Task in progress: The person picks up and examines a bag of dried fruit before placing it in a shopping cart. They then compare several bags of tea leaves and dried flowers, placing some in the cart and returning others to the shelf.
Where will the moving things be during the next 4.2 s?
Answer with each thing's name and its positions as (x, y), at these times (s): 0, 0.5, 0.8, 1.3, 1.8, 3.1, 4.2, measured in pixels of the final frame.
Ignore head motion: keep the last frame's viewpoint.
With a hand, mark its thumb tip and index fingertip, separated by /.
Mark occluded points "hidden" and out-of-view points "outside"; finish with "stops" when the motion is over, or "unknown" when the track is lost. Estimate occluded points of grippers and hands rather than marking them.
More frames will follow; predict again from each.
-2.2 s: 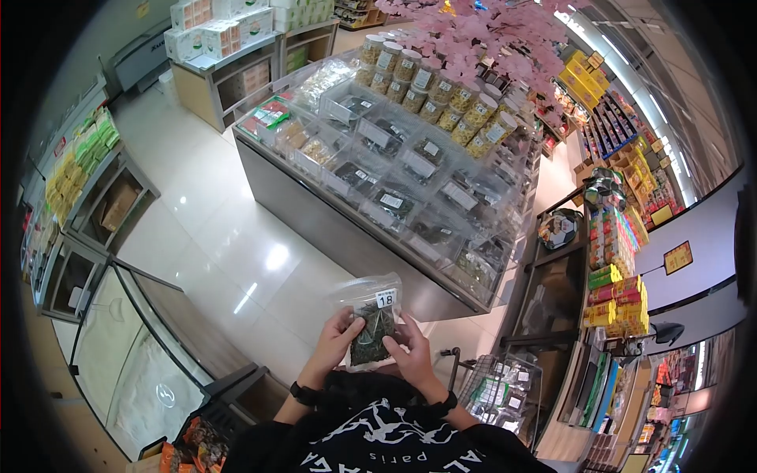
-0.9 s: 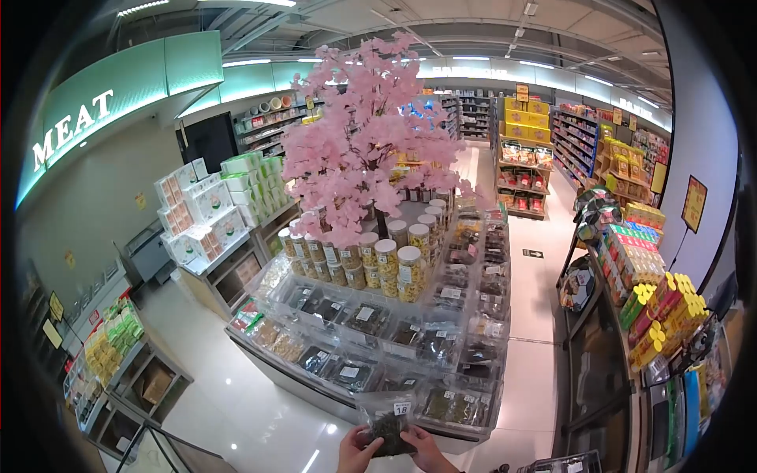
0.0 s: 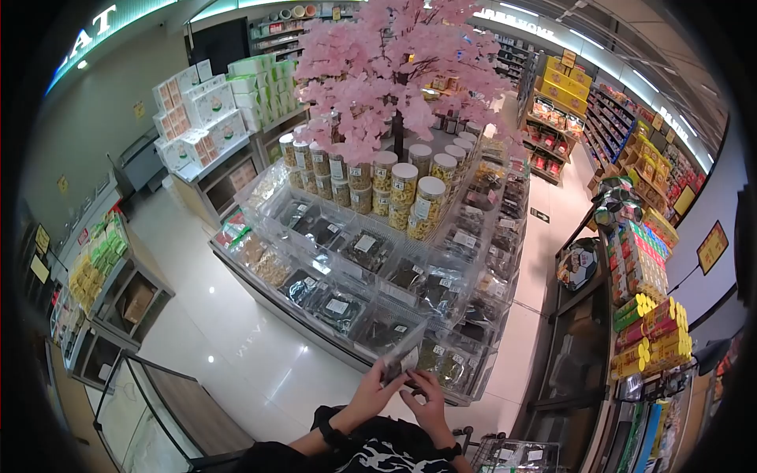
bag of green dried leaves, sticker 18: (403, 357) (382, 344) (376, 338) (389, 341) stops
left hand: (407, 382)/(395, 358) (372, 332)/(367, 319) (370, 323)/(362, 309) (382, 325)/(386, 302) (380, 337)/(391, 314) (441, 457)/(450, 450) (459, 454)/(458, 443)
right hand: (402, 395)/(412, 370) (396, 344)/(399, 337) (386, 337)/(390, 337) (392, 346)/(395, 346) (430, 408)/(435, 406) outside outside

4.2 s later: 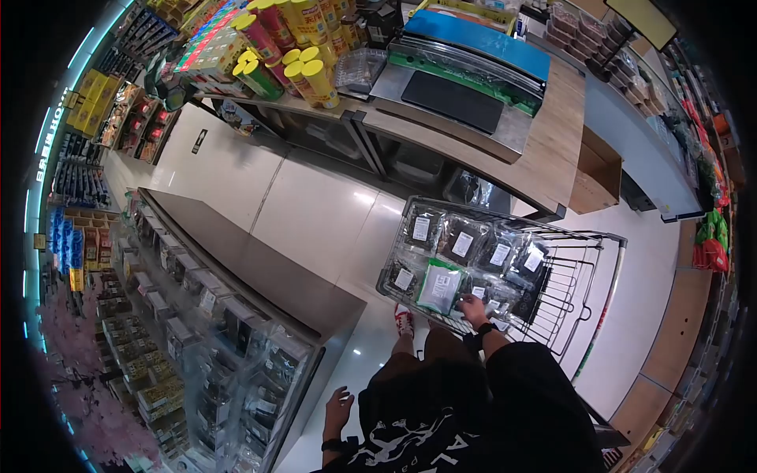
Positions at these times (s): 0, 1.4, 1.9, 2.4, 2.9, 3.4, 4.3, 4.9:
bag of dark speckled tea leaves, sticker 13: (478, 292) (477, 293) (433, 271) (416, 281) (303, 389) (295, 427) (280, 420) (270, 457)
bag of pale yellow dried flowers: hidden hidden hidden hidden (281, 401) (274, 421) (264, 449) outside
left hand: (354, 396)/(346, 387) (362, 428)/(356, 421) (385, 443)/(366, 439) (369, 426)/(360, 420) (306, 415)/(305, 400) (292, 449)/(284, 436) (274, 457)/(268, 446) outside
right hand: (458, 303)/(459, 297) (450, 293)/(450, 291) (411, 276)/(414, 263) (415, 291)/(420, 290) (329, 416)/(323, 402) (309, 444)/(304, 430) (285, 446)/(280, 434) (266, 463)/(262, 456)

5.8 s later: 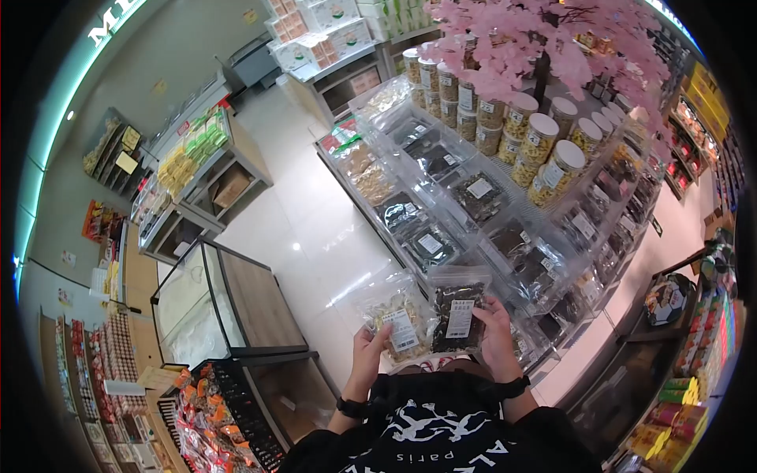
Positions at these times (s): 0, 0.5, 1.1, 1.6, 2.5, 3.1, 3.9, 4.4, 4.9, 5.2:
bag of dark speckled tea leaves, sticker 13: (458, 313) (416, 277) (321, 225) (324, 180) (303, 112) (311, 106) (321, 100) (306, 86) (292, 92) (291, 105)
bag of pale yellow dried flowers: (397, 323) (356, 293) (266, 248) (268, 198) (242, 143) (257, 113) (292, 87) (300, 74) (310, 72) (310, 73)
left hand: (387, 326)/(389, 320) (342, 297)/(342, 291) (251, 251)/(250, 254) (253, 196)/(253, 197) (245, 131)/(259, 130) (255, 104)/(269, 104) (289, 79)/(303, 79) (301, 70)/(309, 69) (308, 67)/(313, 68) (307, 69)/(314, 70)
right hand: (476, 310)/(480, 298) (438, 262)/(434, 262) (332, 208)/(324, 209) (333, 168)/(322, 170) (311, 104)/(306, 106) unknown

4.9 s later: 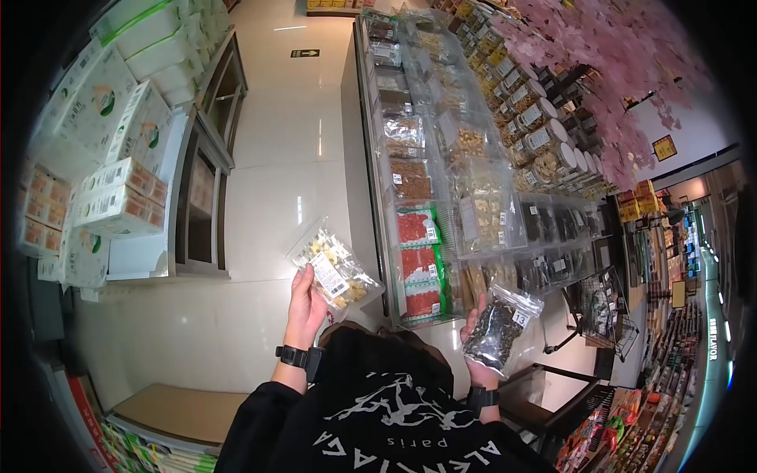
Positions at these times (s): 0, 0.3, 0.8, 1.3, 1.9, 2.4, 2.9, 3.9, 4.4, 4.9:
bag of dark speckled tea leaves, sticker 13: (502, 330) (501, 339) (521, 383) (530, 416) (544, 398) (572, 364) (599, 341) (612, 351) (629, 306) (635, 302)
bag of pale yellow dried flowers: (332, 270) (358, 275) (454, 325) (481, 383) (518, 259) (511, 216) (507, 226) stops
left hand: (308, 266)/(316, 255) (334, 272)/(340, 259) (433, 325)/(432, 304) (472, 370)/(479, 366) (512, 237)/(507, 242) (513, 202)/(507, 200) (582, 279)/(578, 274) (613, 347)/(617, 331) (627, 299)/(624, 304) (635, 296)/(632, 299)
right hand: (503, 319)/(488, 298) (503, 329)/(494, 312) (524, 375)/(516, 355) (534, 413)/(533, 399) (547, 392)/(548, 383) (576, 358)/(575, 349) (608, 342)/(608, 335) (610, 360)/(610, 355) (629, 318)/(634, 312) (638, 306)/(637, 303)

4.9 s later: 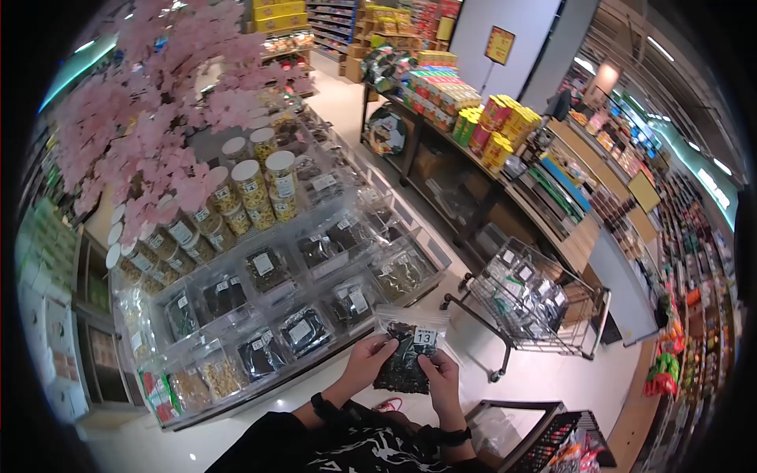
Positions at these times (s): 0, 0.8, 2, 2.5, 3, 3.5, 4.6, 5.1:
bag of dark speckled tea leaves, sticker 13: (407, 355) (324, 297) hidden hidden hidden hidden hidden (268, 263)
bag of black tea leaves, sticker 15: hidden hidden (527, 306) (527, 306) (527, 306) (529, 306) (532, 271) (493, 270)
left hand: (394, 343)/(398, 349) (322, 309)/(308, 293) (433, 305)/(428, 294) (469, 303)/(463, 294) (490, 254)/(485, 249) (488, 261)/(480, 257) (487, 276)/(479, 276) (502, 256)/(495, 240)
right hand: (421, 358)/(418, 352) (407, 311)/(401, 304) (553, 315)/(554, 312) (528, 318)/(528, 314) (545, 284)/(547, 283) (539, 288)/(542, 290) (541, 264)/(543, 266) (511, 256)/(508, 254)

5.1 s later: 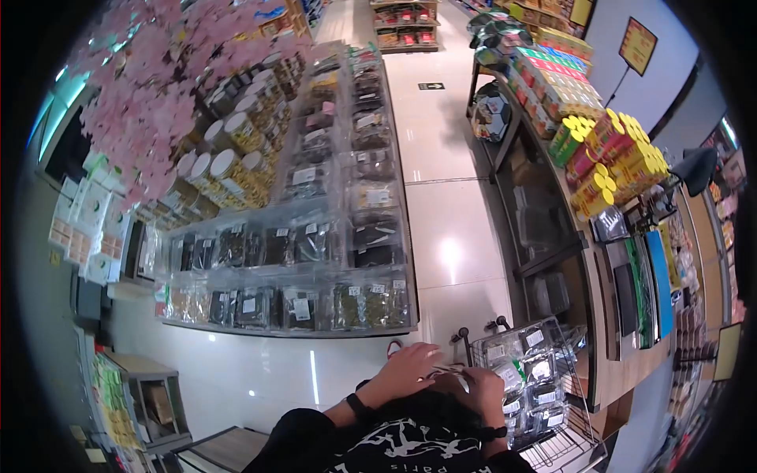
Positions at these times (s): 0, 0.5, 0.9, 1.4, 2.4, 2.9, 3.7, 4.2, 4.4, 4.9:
bag of black tea leaves, sticker 15: (447, 371) (404, 386) (387, 427) (370, 454) (287, 452) (245, 437) (207, 429) (193, 374) (193, 356) (176, 317)
left hand: (432, 378)/(441, 354) (381, 403)/(382, 396) (368, 455)/(368, 442) outside outside outside/(220, 455) (189, 446)/(189, 438) (174, 394)/(168, 387) (175, 377)/(166, 366) (155, 328)/(156, 319)
right hand: (466, 378)/(468, 371) (399, 402)/(399, 380) (391, 447)/(390, 435) outside/(370, 472) outside/(271, 466) (234, 464)/(232, 453) (185, 440)/(179, 424) (171, 378)/(174, 367) (170, 360)/(173, 349) (156, 333)/(153, 319)

